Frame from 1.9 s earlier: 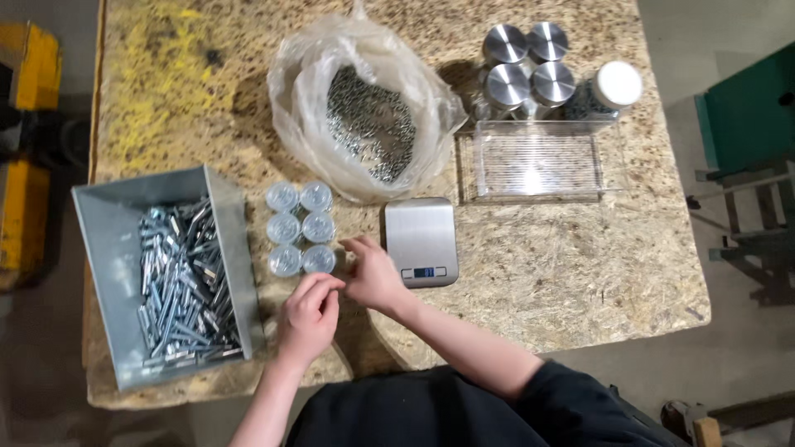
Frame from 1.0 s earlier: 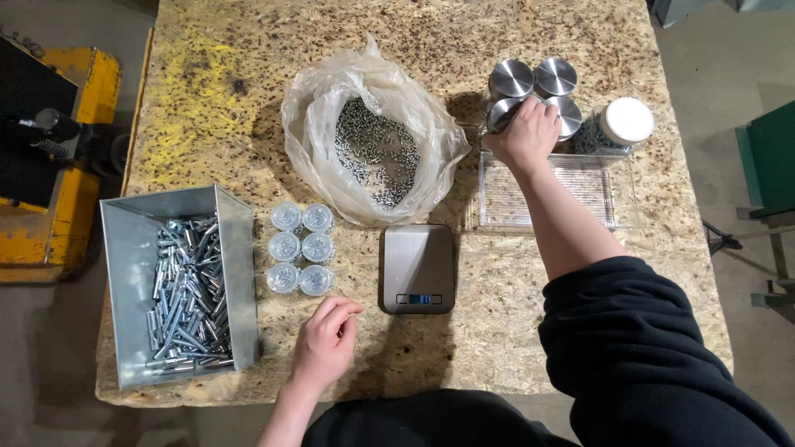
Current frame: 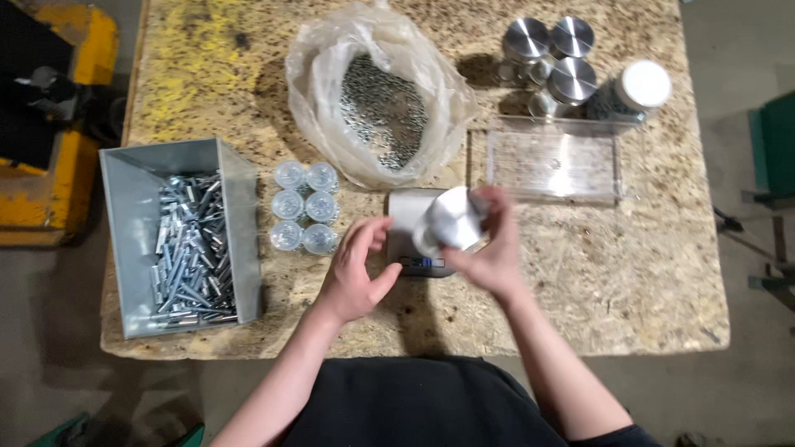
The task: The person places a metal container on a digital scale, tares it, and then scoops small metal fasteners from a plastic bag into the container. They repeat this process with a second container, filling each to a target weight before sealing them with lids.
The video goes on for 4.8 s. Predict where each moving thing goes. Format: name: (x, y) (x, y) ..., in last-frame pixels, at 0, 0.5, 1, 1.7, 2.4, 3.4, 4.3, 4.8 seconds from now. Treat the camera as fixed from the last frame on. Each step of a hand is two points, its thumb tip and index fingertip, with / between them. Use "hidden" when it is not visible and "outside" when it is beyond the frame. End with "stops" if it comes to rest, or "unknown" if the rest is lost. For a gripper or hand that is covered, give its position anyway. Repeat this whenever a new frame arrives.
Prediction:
clear glass jar: (440, 231) (434, 276) (436, 280) (432, 282) (450, 261) (426, 218) stops
round metal jar lid: (458, 217) (430, 273) (427, 282) (419, 286) (368, 276) (350, 282) (367, 256) (334, 288)
left hand: (395, 261)/(393, 231) (448, 301)/(441, 243) (448, 308)/(434, 257) (443, 311)/(405, 266) (388, 302)/(369, 249) (357, 307)/(345, 265) (381, 280)/(369, 240) (357, 308)/(341, 270)
right hand: (440, 241)/(494, 185) (412, 314)/(441, 233) (409, 319)/(423, 260) (409, 322)/(424, 262) (419, 286)/(457, 238) (411, 246)/(431, 193) (476, 303)/(485, 269) (471, 297)/(473, 273)

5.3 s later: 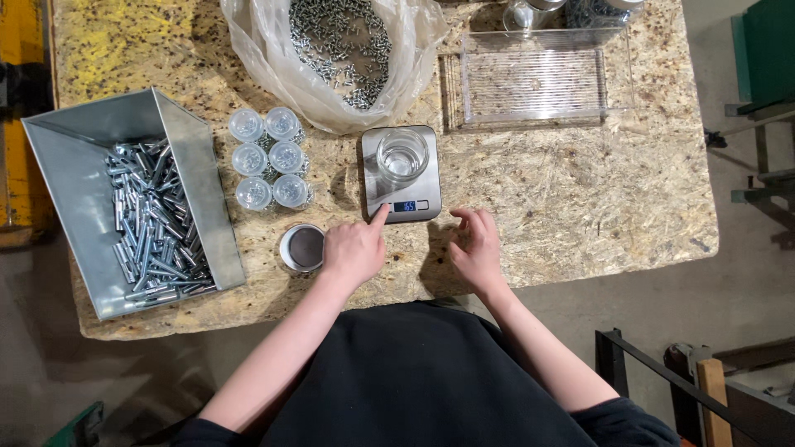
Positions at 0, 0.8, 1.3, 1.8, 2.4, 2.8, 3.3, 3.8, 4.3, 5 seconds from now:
left hand: (379, 243)/(388, 212) (370, 249)/(361, 259) (371, 242)/(362, 252) (357, 226)/(352, 236) (325, 61)/(331, 51) (309, 29)/outside (312, 46)/outside (311, 34)/outside (309, 22)/outside (329, 72)/(330, 49)
right hand: (456, 240)/(452, 215) (457, 242)/(453, 216) (457, 239)/(453, 212) (433, 103)/(427, 84) (355, 27)/outside (357, 24)/outside (333, 6)/outside (338, 16)/outside (345, 22)/outside (362, 68)/(343, 47)

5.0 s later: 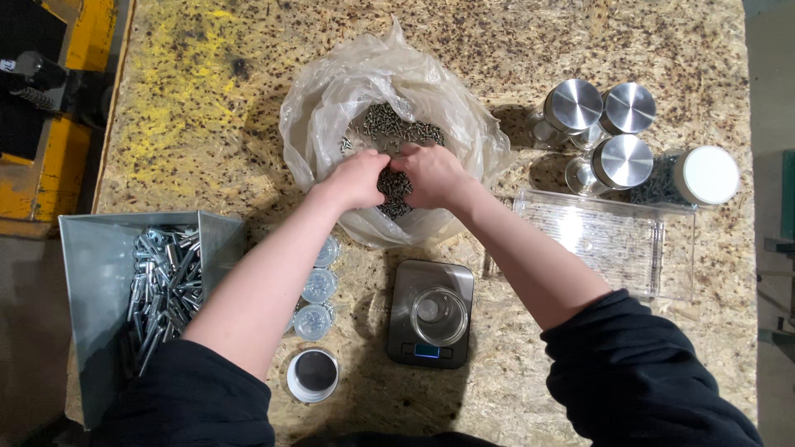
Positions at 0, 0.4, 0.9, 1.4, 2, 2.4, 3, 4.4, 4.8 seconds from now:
handful of small screws: hidden hidden hidden hidden (419, 187) (428, 196) (448, 318) (430, 299) (433, 311)
left hand: (378, 200)/(385, 175) (377, 207)/(384, 178) (382, 219)/(383, 196) (412, 348)/(416, 285) (439, 339)/(416, 278) (422, 347)/(399, 281) (390, 360)/(380, 320) (383, 377)/(386, 351) (381, 372)/(383, 348)
right hand: (412, 199)/(398, 174) (414, 208)/(397, 182) (425, 190)/(420, 188) (431, 195)/(425, 195) (435, 192)/(409, 192) (438, 200)/(416, 195) (444, 324)/(437, 316) (437, 310)/(433, 308) (432, 305)/(432, 294)

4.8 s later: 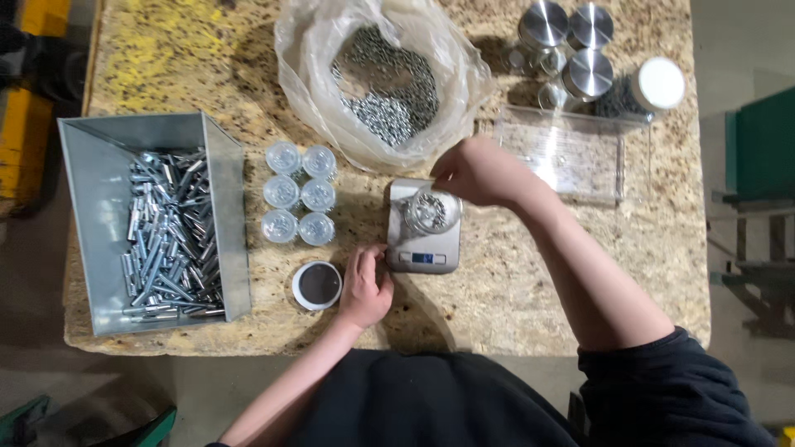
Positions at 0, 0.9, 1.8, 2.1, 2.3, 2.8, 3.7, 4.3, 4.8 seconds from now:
handful of small screws: hidden hidden (396, 110) (412, 116) (435, 160) (430, 214) (424, 212) hidden hidden
left hand: (383, 275)/(384, 249) (381, 267)/(387, 244) (368, 257)/(369, 225) stops
right hand: (430, 192)/(429, 187) (395, 142)/(383, 124) (400, 120)/(393, 122) (417, 115)/(402, 119) (428, 164)/(427, 163) (432, 220)/(433, 222) (428, 224)/(421, 217) (399, 129)/(377, 115) (380, 130)/(366, 130)

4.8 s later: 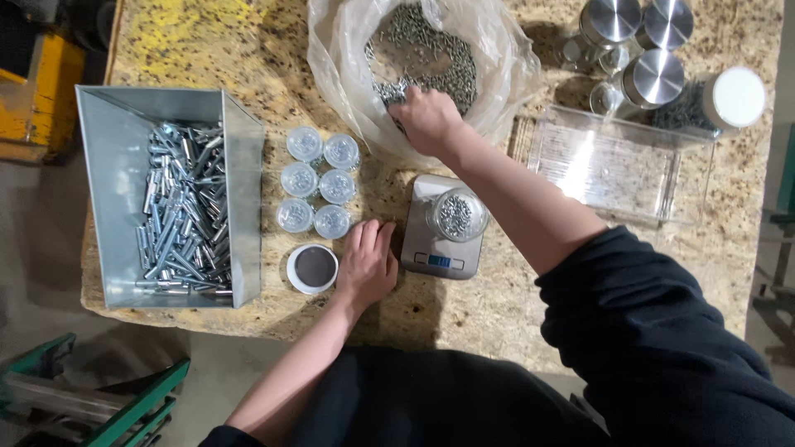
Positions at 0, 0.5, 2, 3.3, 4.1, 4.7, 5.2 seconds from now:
handful of small screws: hidden (414, 116) (450, 215) hidden hidden hidden hidden
handful of small screws: hidden hidden hidden hidden (425, 118) (436, 98) (459, 131)
right hand: (413, 120)/(399, 119) (430, 104)/(427, 124) (451, 221)/(445, 223) (430, 128)/(421, 105) (435, 135)/(428, 131) (446, 109)/(434, 107) (470, 132)/(455, 136)

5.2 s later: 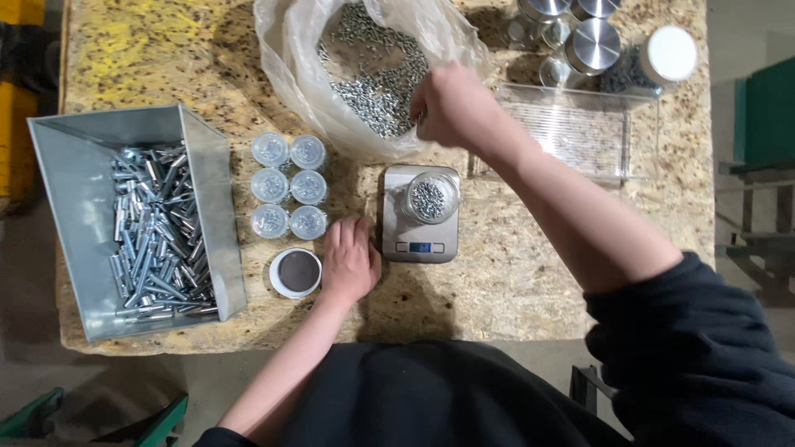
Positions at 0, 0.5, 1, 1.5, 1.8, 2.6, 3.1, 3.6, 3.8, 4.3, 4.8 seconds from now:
handful of small screws: (420, 117) (422, 193) (424, 201) hidden hidden hidden hidden hidden hidden hidden hidden
handful of small screws: hidden hidden hidden hidden hidden hidden (376, 117) (394, 94) (398, 91) (429, 189) (424, 197)
left hand: (372, 248)/(365, 216) (370, 250)/(372, 221) (368, 253)/(371, 225) (368, 250)/(371, 223) (366, 248)/(364, 220) (369, 247)/(365, 224) (368, 251)/(367, 224) (364, 245)/(361, 227) (357, 237)/(362, 220) (368, 250)/(368, 220) (368, 252)/(369, 224)
right hand: (430, 116)/(417, 122) (431, 192)/(420, 197) (431, 208)/(425, 207) (430, 188)/(422, 182) (414, 104)/(378, 101) (381, 112)/(369, 114) (396, 126)/(393, 130) (402, 98)/(390, 104) (413, 83)/(396, 103) (425, 193)/(417, 192) (422, 206)/(418, 202)

